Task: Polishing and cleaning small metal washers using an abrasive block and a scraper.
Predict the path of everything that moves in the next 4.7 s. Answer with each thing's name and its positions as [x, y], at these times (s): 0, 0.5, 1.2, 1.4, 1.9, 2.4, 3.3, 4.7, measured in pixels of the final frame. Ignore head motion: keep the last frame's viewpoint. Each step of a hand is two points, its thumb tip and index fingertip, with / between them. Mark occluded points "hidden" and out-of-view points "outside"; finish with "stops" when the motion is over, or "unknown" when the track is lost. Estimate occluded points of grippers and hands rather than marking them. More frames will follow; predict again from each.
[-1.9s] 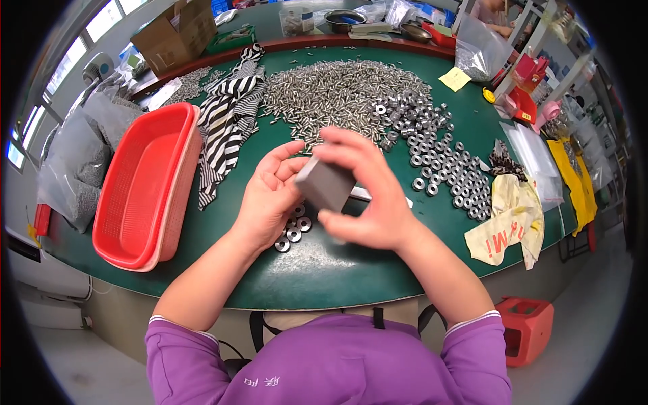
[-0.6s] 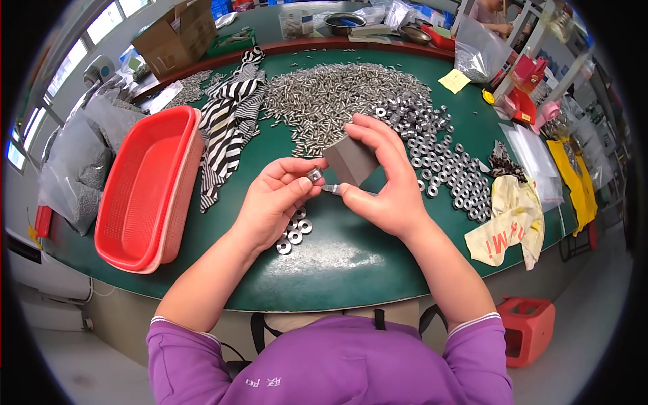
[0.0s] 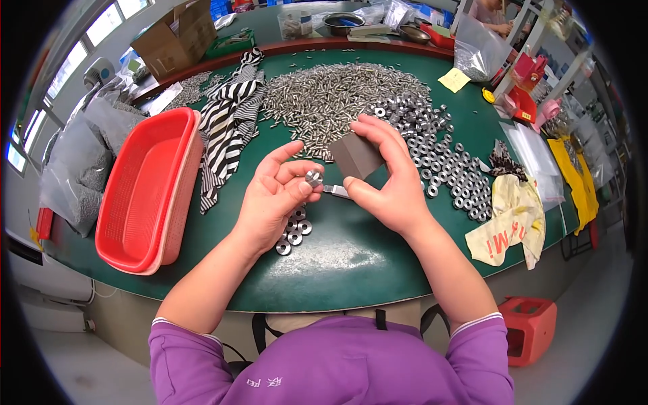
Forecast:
dark gray abrasive block: [355, 156] [327, 201] [340, 180] [358, 160] [339, 175] [329, 189] [341, 172] [342, 174]
left hand: [307, 182]/[301, 147] [304, 178]/[290, 139] [313, 185]/[299, 143] [313, 183]/[308, 154] [310, 186]/[303, 159] [310, 183]/[300, 154] [310, 182]/[304, 159] [314, 187]/[301, 149]
right hand: [353, 181]/[357, 127] [339, 225]/[317, 173] [350, 201]/[335, 151] [361, 185]/[356, 132] [344, 199]/[335, 148] [338, 210]/[323, 159] [344, 197]/[337, 146] [346, 195]/[339, 145]

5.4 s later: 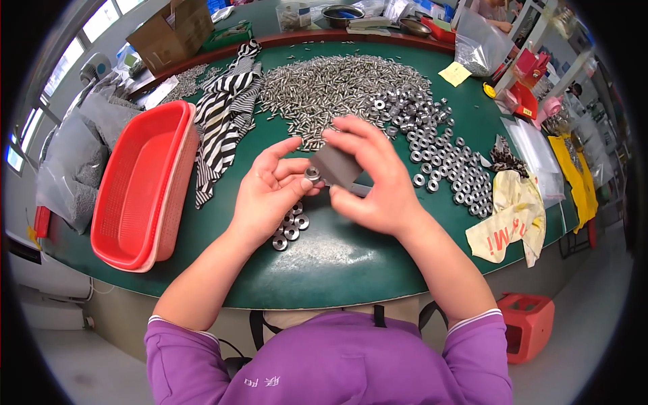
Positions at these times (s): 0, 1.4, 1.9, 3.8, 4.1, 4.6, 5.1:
dark gray abrasive block: [336, 166] [328, 176] [332, 177] [335, 168] [350, 154] [347, 155] [319, 198]
left hand: [307, 179]/[298, 142] [302, 176]/[286, 139] [304, 181]/[284, 137] [309, 183]/[293, 141] [311, 182]/[295, 141] [300, 170]/[304, 152] [300, 171]/[302, 154]
right hand: [341, 189]/[333, 136] [337, 197]/[325, 145] [337, 198]/[329, 149] [340, 196]/[327, 146] [351, 175]/[349, 125] [349, 179]/[348, 127] [332, 217]/[311, 161]

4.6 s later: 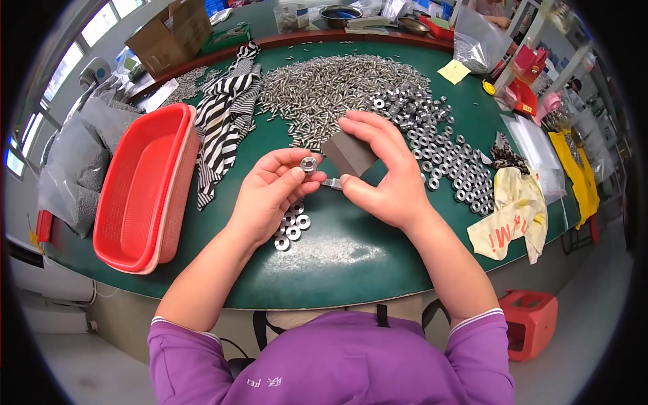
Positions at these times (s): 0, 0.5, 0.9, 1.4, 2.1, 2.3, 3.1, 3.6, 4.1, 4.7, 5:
dark gray abrasive block: [348, 154] [321, 197] [341, 163] [342, 168] [329, 189] [351, 161] [327, 176] [338, 179] [333, 179] stops
small metal washer: [309, 164] [310, 167] [311, 170] [306, 165] [312, 173] [314, 176] hidden hidden hidden [327, 198] [328, 199]
left hand: [302, 170]/[305, 151] [301, 171]/[303, 153] [301, 173]/[302, 153] [302, 171]/[296, 144] [302, 175]/[308, 158] [299, 172]/[307, 163] [321, 183]/[323, 176] [301, 176]/[306, 172] [311, 185]/[310, 181] [318, 188]/[319, 186] [321, 188]/[321, 181]
right hand: [351, 178]/[348, 126] [334, 216]/[312, 161] [347, 184]/[338, 136] [351, 190]/[339, 139] [341, 206]/[323, 158] [357, 182]/[345, 135] [342, 197]/[320, 147] [348, 201]/[326, 151] [347, 202]/[318, 150] [343, 196]/[323, 147] [345, 195]/[323, 147]

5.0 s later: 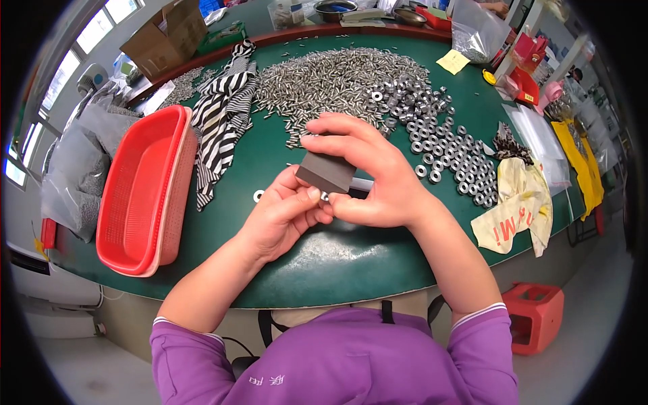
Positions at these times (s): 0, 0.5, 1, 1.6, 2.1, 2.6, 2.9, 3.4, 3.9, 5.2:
dark gray abrasive block: [325, 172] [338, 171] [349, 161] [333, 163] [362, 133] [459, 89] [491, 108] [496, 124] stops
small metal washer: [325, 196] [312, 181] [305, 171] [303, 170] [303, 164] [292, 155] [287, 159] [293, 158] hidden hidden
dark leopard-print rag: [509, 145] [509, 145] [509, 145] [509, 145] [509, 145] [509, 145] [509, 145] [498, 142] [288, 174] [323, 171]
left hand: [318, 186]/[318, 178] [296, 174]/[303, 172] [289, 168]/[296, 160] [296, 171]/[298, 150] [294, 166]/[299, 144] [278, 153]/[294, 137] [277, 158]/[289, 140] [282, 154]/[294, 140] [291, 166]/[290, 140] [297, 174]/[278, 130]
right hand: [341, 192]/[316, 144] [350, 191]/[324, 144] [363, 184]/[339, 134] [346, 187]/[329, 132] [361, 153]/[362, 108] [436, 92]/[453, 74] [472, 111]/[490, 96] [504, 140]/[508, 138] [308, 193]/[290, 170] [317, 190]/[311, 165]

